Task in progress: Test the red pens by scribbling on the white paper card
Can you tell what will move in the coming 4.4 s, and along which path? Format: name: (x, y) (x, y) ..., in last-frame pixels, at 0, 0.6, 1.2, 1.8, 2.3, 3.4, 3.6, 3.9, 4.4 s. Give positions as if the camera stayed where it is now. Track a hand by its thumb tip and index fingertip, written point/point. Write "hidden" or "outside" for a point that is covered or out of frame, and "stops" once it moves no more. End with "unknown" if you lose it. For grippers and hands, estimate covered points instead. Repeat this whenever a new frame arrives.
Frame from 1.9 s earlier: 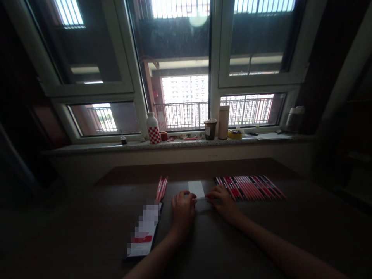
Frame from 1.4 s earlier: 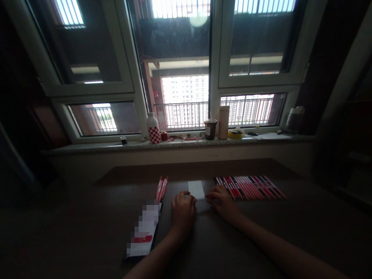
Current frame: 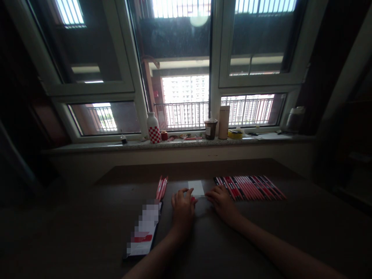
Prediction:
left hand: (193, 199)/(193, 189) (194, 203)/(193, 194) (195, 203)/(194, 195) (191, 199)/(192, 191) (190, 199)/(193, 194) (194, 200)/(199, 198) stops

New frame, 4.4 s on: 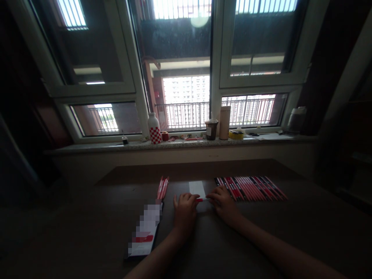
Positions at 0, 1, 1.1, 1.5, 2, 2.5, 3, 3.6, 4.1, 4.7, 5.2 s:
red pen with clear barrel: (203, 199) (203, 197) (203, 197) (204, 197) (204, 197) (206, 193) (208, 192) (208, 192) (206, 196) stops
left hand: (196, 201)/(200, 197) (192, 203)/(193, 199) (193, 203)/(193, 200) (193, 203)/(192, 201) (192, 201)/(192, 201) (189, 200)/(189, 199) (188, 200)/(189, 199) (185, 201)/(187, 198) (187, 200)/(190, 198) (190, 199)/(192, 194) (188, 199)/(191, 198)
right hand: (211, 199)/(205, 198) (213, 197)/(207, 197) (213, 197)/(207, 196) (213, 197)/(208, 197) (213, 197)/(209, 197) (215, 195)/(211, 195) (218, 194)/(212, 192) (219, 195)/(212, 192) (217, 196)/(209, 195) stops

